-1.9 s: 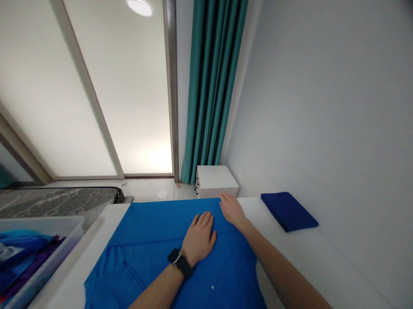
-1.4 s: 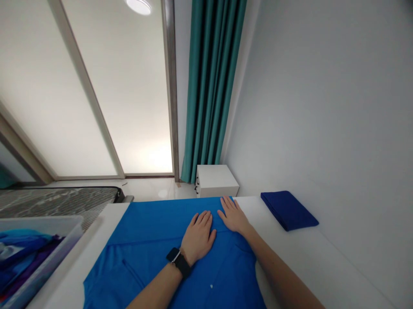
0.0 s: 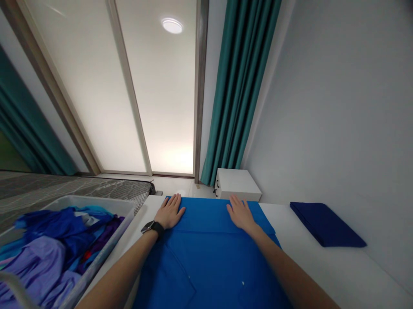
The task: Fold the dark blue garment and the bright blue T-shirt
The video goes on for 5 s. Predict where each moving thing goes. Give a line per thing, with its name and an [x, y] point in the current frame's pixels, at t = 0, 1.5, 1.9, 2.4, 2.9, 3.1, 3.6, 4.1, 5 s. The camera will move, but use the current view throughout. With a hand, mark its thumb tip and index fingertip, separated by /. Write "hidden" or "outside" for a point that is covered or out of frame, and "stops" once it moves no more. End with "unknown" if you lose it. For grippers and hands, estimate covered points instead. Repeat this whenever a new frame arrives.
left hand: [184, 207]/[181, 196] [184, 208]/[182, 197] [179, 206]/[177, 196] [175, 206]/[172, 195] [210, 218]/[208, 204] [193, 215]/[190, 202] [179, 213]/[176, 201] [178, 213]/[175, 201] [168, 195]/[168, 198]

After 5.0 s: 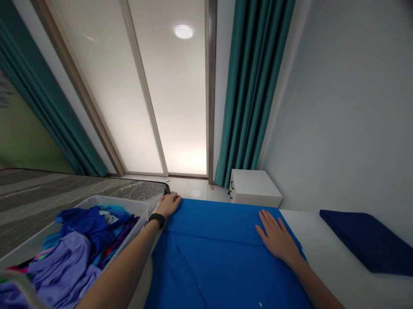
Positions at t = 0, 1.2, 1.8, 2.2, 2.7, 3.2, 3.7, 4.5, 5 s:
bright blue T-shirt: [226, 258] [225, 264] [224, 261] [225, 262] [226, 260] [227, 266] [228, 285] outside outside
left hand: [180, 197]/[180, 200] [196, 228]/[200, 227] [198, 228]/[200, 227] [189, 210]/[189, 209] [180, 199]/[180, 199] [178, 196]/[177, 195] [175, 196]/[173, 195] [148, 255]/[149, 252] [148, 275]/[149, 268]
right hand: [256, 227]/[258, 213] [256, 226]/[259, 213] [274, 208]/[273, 207] [279, 206]/[276, 206] [277, 205]/[276, 204] [286, 205]/[289, 206] [299, 214]/[302, 214] [341, 288]/[342, 287] outside/[322, 308]

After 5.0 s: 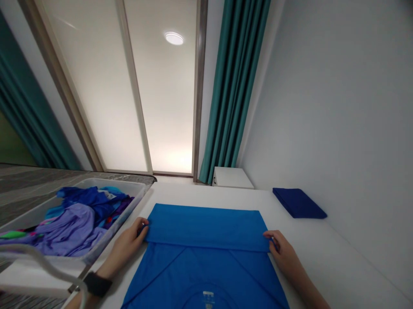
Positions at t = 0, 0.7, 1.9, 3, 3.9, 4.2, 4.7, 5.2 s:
bright blue T-shirt: [206, 259] [206, 259] [207, 247] [212, 243] [215, 242] [216, 242] [215, 242] [214, 238]
left hand: [150, 227]/[149, 225] [150, 229]/[151, 229] [182, 232]/[184, 213] [189, 227]/[190, 211] [151, 207]/[156, 204] [151, 205]/[154, 203] [157, 207]/[160, 203] [170, 197]/[173, 193]
right hand: [269, 242]/[264, 236] [268, 249]/[258, 244] [233, 240]/[237, 221] [241, 236]/[242, 217] [155, 227]/[159, 221] [156, 225]/[157, 221] [173, 195]/[173, 198] [181, 178]/[181, 181]

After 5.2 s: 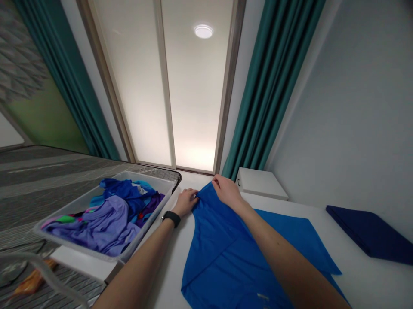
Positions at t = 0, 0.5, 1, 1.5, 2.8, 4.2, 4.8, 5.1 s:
left hand: [197, 198]/[200, 193] [195, 196]/[199, 195] [195, 195]/[195, 199] [198, 194]/[195, 199] [211, 211]/[209, 198] [234, 225]/[231, 211] [324, 263]/[326, 262] [347, 275]/[341, 271]
right hand: [214, 181]/[212, 183] [198, 207]/[198, 208] [191, 232]/[190, 229] [191, 232]/[190, 228] [214, 210]/[217, 199] [279, 225]/[271, 214] [335, 217]/[311, 218] [342, 220]/[323, 220]

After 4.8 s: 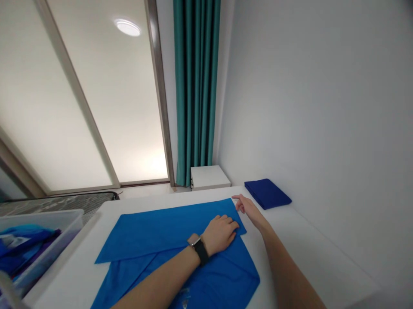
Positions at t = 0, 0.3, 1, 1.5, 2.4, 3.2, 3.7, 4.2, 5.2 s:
left hand: [235, 233]/[237, 231] [249, 235]/[247, 233] [225, 214]/[229, 213] [211, 210]/[214, 211] [224, 244]/[227, 239] [208, 227]/[208, 212] [155, 231]/[158, 216] [150, 229]/[154, 214] [133, 225]/[134, 213]
right hand: [240, 193]/[231, 199] [247, 194]/[240, 197] [241, 197]/[237, 198] [234, 200]/[229, 198] [230, 197]/[226, 194] [216, 206]/[216, 199] [204, 219]/[208, 205] [202, 218]/[206, 204] [214, 214]/[220, 202]

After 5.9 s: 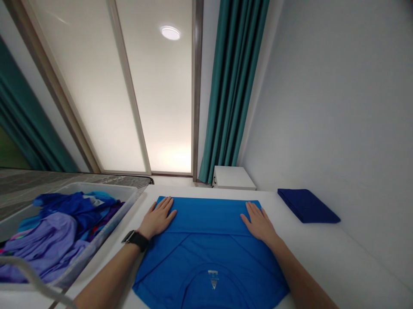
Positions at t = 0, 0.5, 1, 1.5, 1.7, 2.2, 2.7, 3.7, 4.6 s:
left hand: [175, 211]/[174, 200] [172, 210]/[170, 199] [170, 208]/[168, 198] [185, 217]/[184, 204] [187, 218]/[186, 204] [194, 226]/[192, 208] [193, 226]/[192, 208] [203, 223]/[201, 207] [166, 208]/[167, 199]
right hand: [242, 215]/[247, 204] [247, 214]/[251, 204] [252, 210]/[257, 202] [233, 218]/[237, 206] [233, 219]/[236, 207] [231, 218]/[234, 206] [197, 217]/[202, 205] [230, 216]/[233, 205] [230, 218]/[234, 206]

